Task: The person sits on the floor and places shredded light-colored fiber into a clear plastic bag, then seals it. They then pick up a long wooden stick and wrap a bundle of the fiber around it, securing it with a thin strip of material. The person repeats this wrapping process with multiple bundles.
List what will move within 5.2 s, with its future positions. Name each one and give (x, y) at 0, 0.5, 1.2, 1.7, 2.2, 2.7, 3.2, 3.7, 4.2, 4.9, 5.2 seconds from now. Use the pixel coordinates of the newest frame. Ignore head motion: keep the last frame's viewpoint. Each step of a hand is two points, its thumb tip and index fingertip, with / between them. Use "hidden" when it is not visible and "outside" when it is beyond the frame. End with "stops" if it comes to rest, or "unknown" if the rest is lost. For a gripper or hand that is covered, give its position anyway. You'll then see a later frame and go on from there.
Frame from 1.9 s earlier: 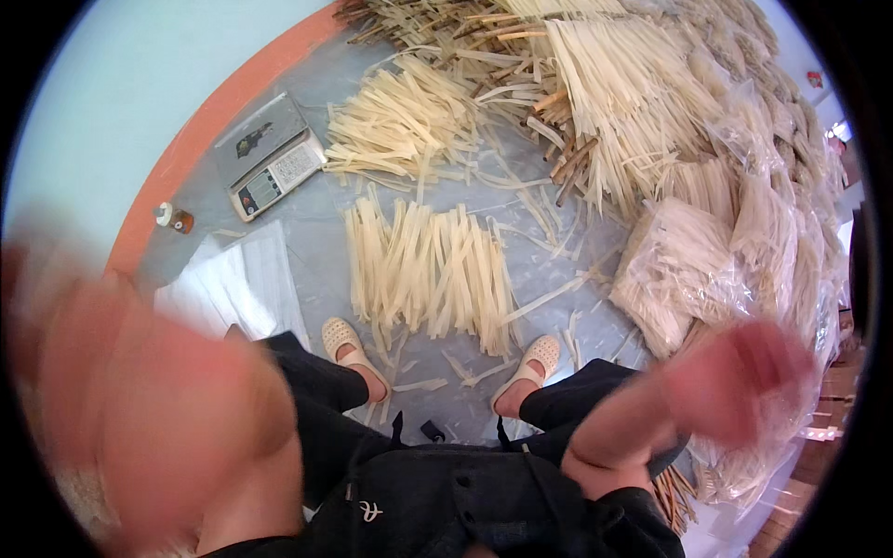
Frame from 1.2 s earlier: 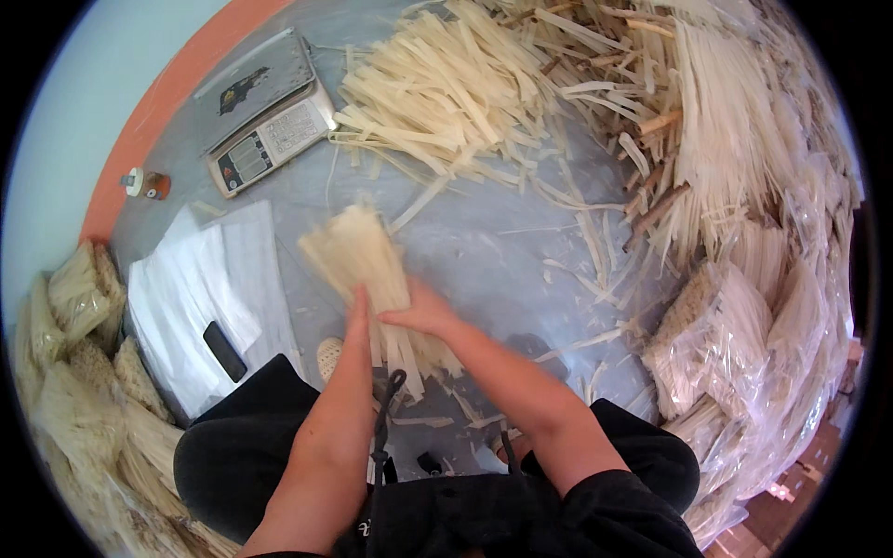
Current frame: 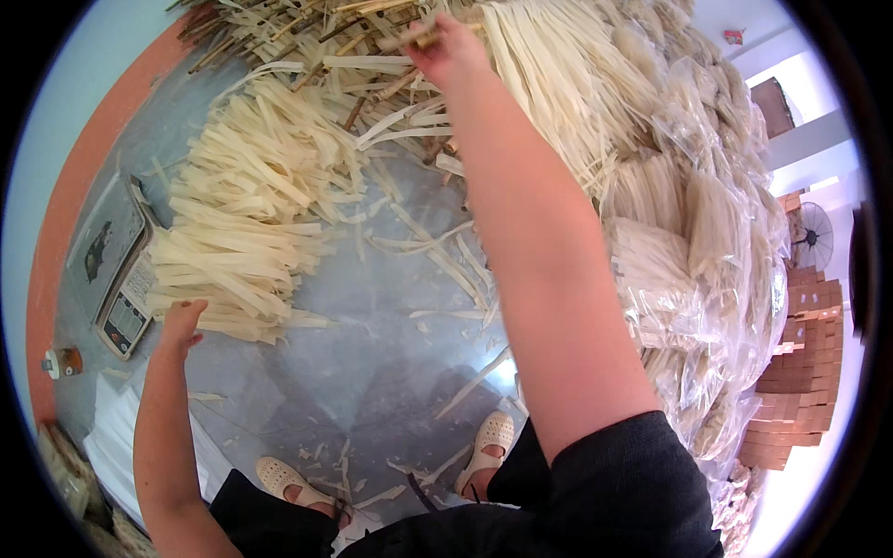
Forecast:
long wooden stick: (444, 32) (546, 126) (496, 153) outside (289, 529) (308, 450) (317, 515) (295, 407) (397, 536) (366, 389) (410, 402)
bundle of pale flat strips: (558, 77) (588, 108) (490, 209) (613, 474) (313, 504) (312, 441) (314, 480) (306, 428) (397, 536) (374, 443) (332, 435)
left hand: (207, 297)/(199, 300) (439, 201)/(438, 190) (353, 347)/(339, 337) unknown
right hand: (441, 15)/(433, 25) (523, 176)/(529, 187) (477, 372)/(468, 370) (838, 192)/(805, 155) (682, 278)/(673, 282) (566, 329)/(532, 318) (655, 355)/(602, 332) (447, 375)/(422, 353) (574, 507)/(583, 443) (475, 400)/(461, 399) (470, 408)/(463, 404)

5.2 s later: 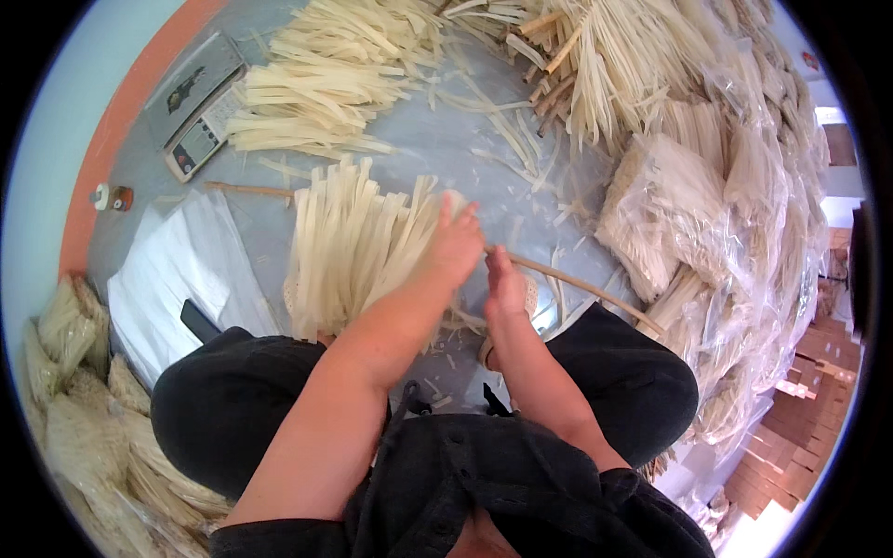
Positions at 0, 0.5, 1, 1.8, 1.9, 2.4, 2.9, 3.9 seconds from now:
long wooden stick: (446, 234) (606, 225) (622, 236) (739, 367) (747, 432) hidden hidden hidden
bundle of pale flat strips: (366, 248) (354, 260) (336, 260) (409, 235) (409, 235) (409, 235) (409, 235) (291, 154)
left hand: (470, 244)/(471, 237) (422, 202)/(423, 199) (408, 217)/(405, 212) (645, 312)/(649, 296) (700, 396)/(710, 381) (336, 191)/(337, 184) (337, 209)/(314, 224) (291, 193)/(307, 184)
right hand: (502, 247)/(495, 250) (735, 236)/(726, 237) (682, 210)/(670, 239) (799, 404)/(796, 396) (768, 417)/(765, 406) (642, 427)/(637, 427) (607, 225)/(602, 227) (310, 196)/(339, 137)

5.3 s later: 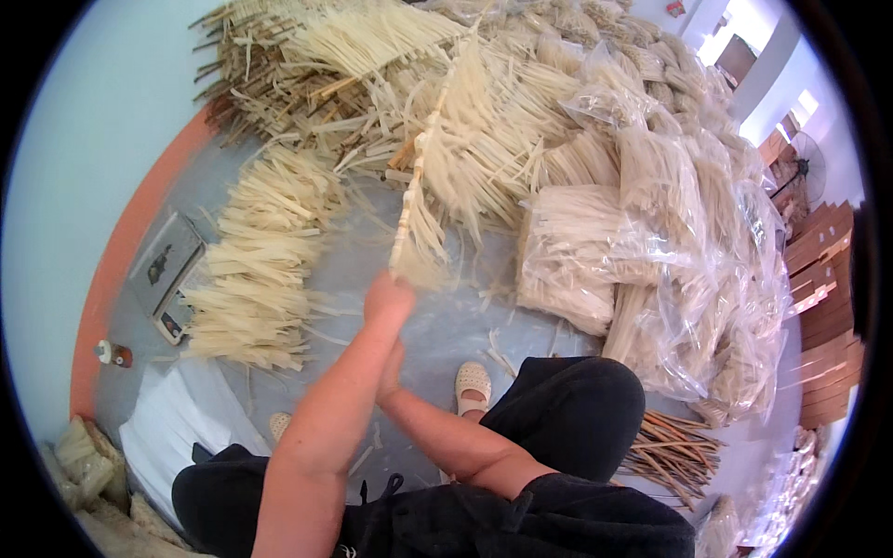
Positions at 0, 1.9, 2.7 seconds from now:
long wooden stick: (416, 181) (381, 370) (365, 342)
bundle of pale flat strips: (444, 160) (374, 383) (364, 368)
left hand: (406, 280)/(394, 279) (203, 403)/(216, 393) (216, 341)/(232, 334)
right hand: (366, 333)/(370, 327) (552, 293)/(534, 304) (508, 304)/(463, 312)

